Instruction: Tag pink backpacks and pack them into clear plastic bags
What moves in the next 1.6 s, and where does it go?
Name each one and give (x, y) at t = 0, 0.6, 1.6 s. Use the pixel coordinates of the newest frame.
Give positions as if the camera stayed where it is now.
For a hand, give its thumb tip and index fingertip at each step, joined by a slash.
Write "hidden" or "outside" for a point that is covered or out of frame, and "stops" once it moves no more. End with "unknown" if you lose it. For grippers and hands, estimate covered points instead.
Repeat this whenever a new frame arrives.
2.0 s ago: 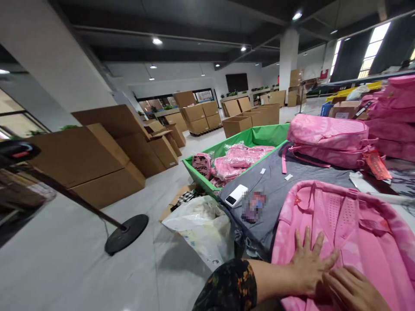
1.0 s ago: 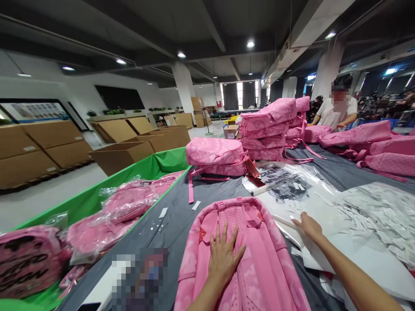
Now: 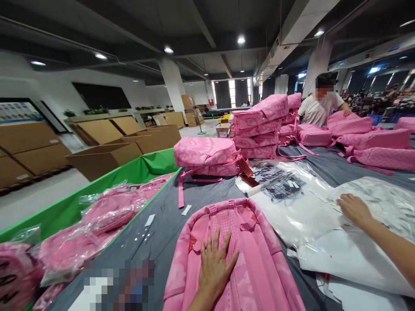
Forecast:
right hand: (332, 207)/(334, 211) (286, 211)/(294, 216) (293, 182)/(297, 186)

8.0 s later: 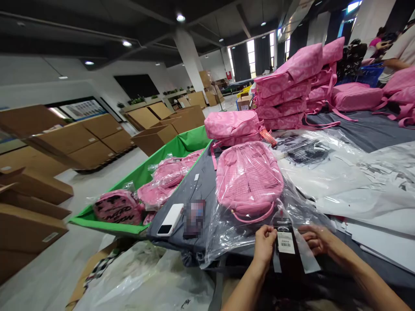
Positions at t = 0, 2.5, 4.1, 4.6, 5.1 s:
clear plastic bag: (254, 199) (258, 199) (255, 204) (256, 207) (256, 208)
left hand: (280, 228)/(276, 234) (200, 240)/(196, 244) (209, 255)/(213, 251) (203, 258)/(203, 245) (205, 262)/(205, 263)
right hand: (300, 227)/(293, 234) (331, 237)/(336, 241) unknown

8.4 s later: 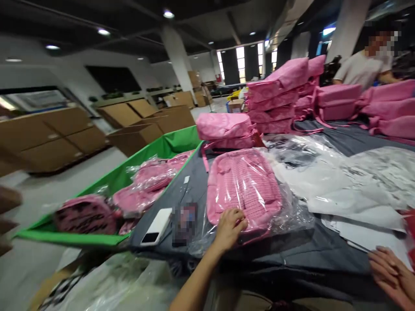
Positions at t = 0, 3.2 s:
left hand: (247, 219)/(246, 224) (227, 218)/(225, 219)

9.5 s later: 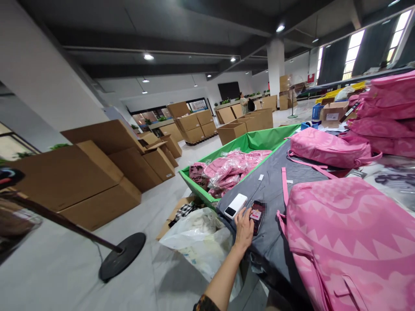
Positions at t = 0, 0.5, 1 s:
pink backpack: (353, 242) (353, 242) (374, 263)
left hand: (250, 219)/(252, 208) (256, 222)/(255, 210) (319, 259)/(299, 227)

